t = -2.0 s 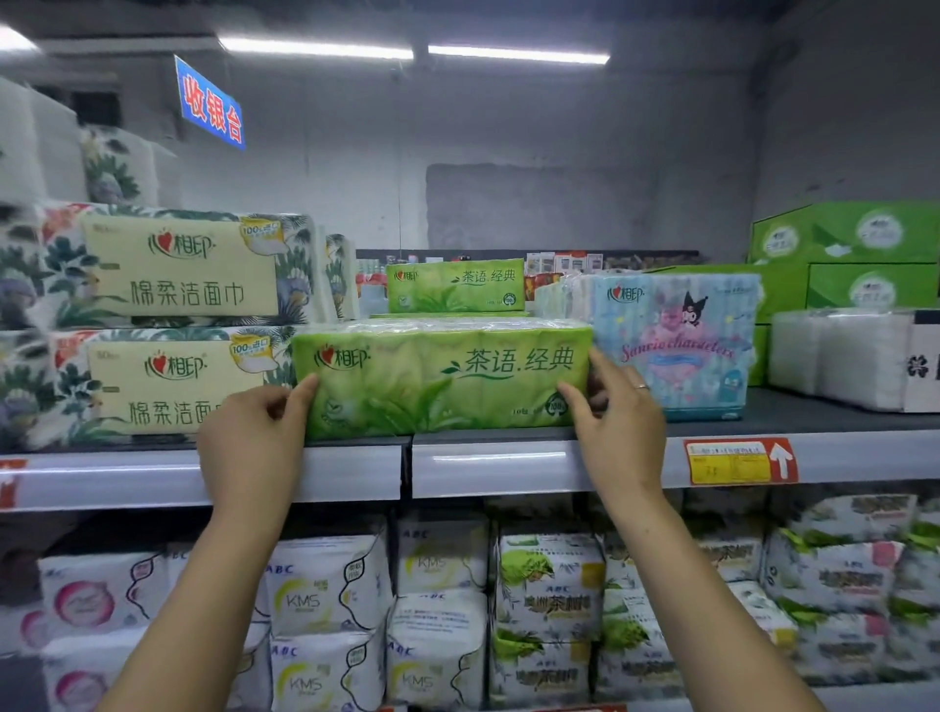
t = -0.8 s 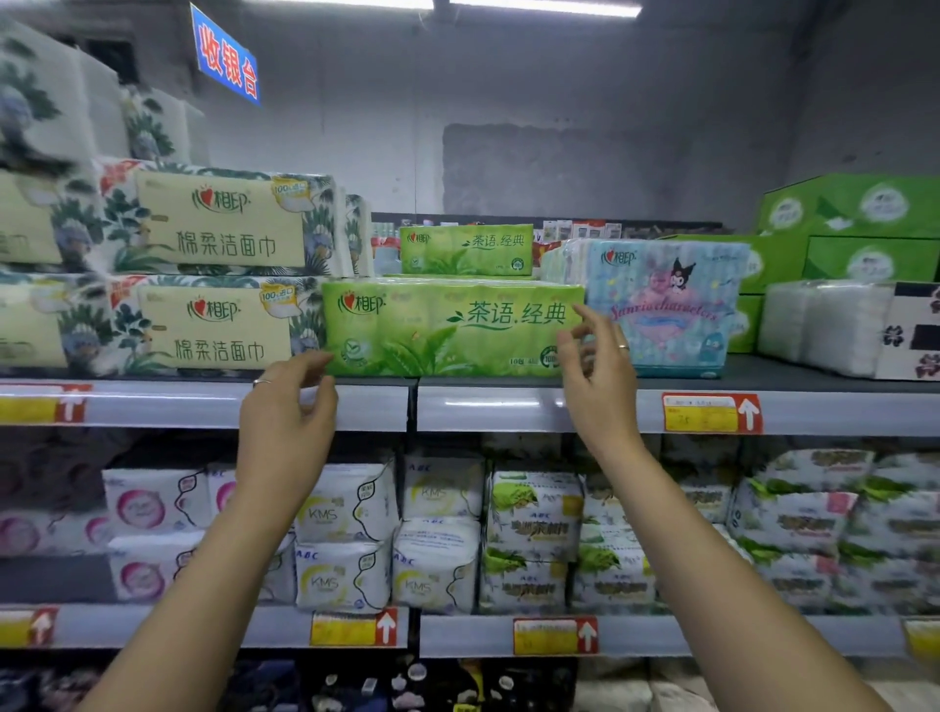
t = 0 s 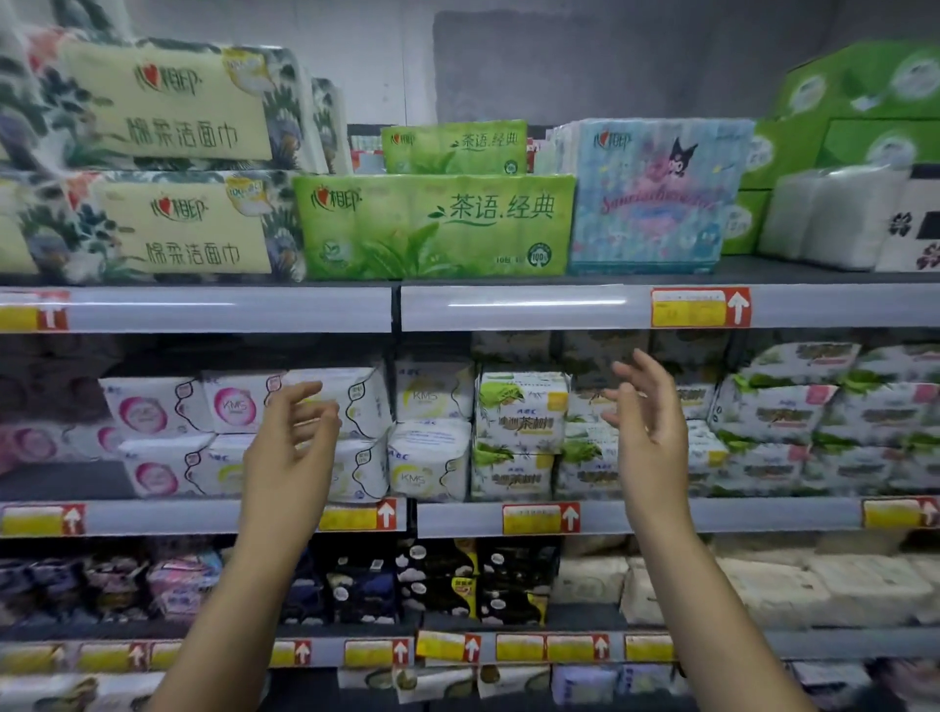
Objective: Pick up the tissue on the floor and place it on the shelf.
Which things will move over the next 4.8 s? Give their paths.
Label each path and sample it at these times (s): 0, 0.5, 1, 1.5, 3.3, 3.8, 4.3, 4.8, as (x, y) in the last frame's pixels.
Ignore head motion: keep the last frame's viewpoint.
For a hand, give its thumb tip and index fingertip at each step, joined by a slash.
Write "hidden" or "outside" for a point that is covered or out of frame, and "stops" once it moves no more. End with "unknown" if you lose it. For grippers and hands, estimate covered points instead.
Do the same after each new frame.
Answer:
left hand: (332, 403)/(325, 381) (178, 474)/(173, 442) outside outside/(33, 692) outside outside outside outside
right hand: (624, 381)/(631, 348) (501, 456)/(511, 421) (287, 556)/(308, 515) (251, 668)/(272, 632) outside outside outside outside

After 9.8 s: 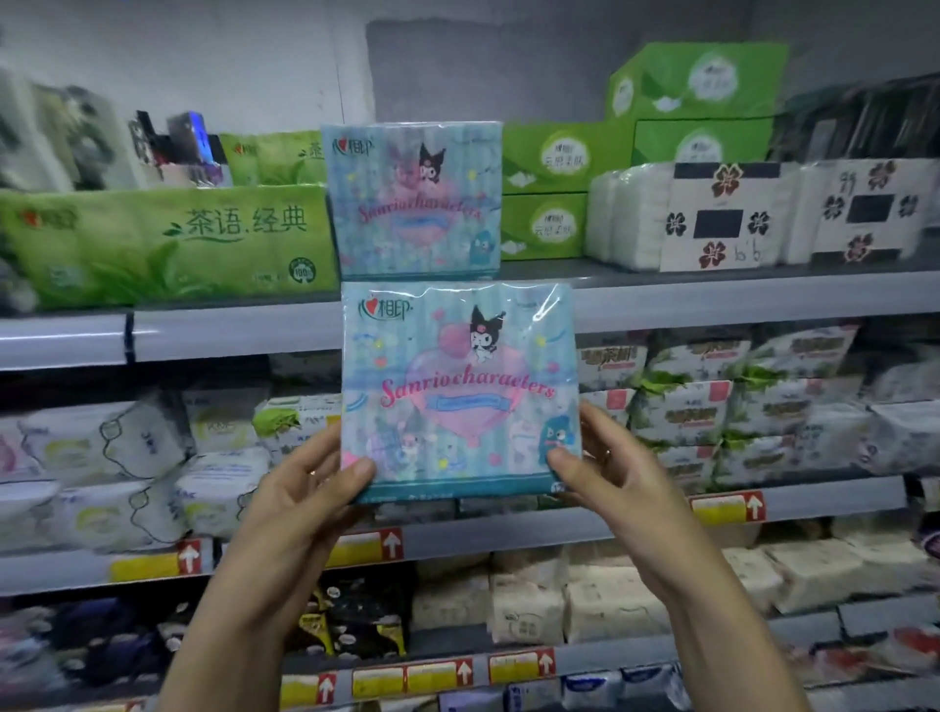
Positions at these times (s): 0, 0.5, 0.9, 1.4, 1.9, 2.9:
blue Sanrio tissue pack: (460, 391) (427, 209) (422, 185) (416, 195) (423, 208) (422, 208)
left hand: (377, 481)/(379, 418) (347, 267)/(360, 249) (355, 241)/(361, 244) (354, 218)/(319, 280) (363, 221)/(335, 275) (342, 205)/(320, 228)
right hand: (553, 453)/(546, 397) (505, 275)/(506, 253) (485, 238)/(490, 213) (479, 241)/(493, 220) (477, 258)/(489, 238) (497, 218)/(504, 217)

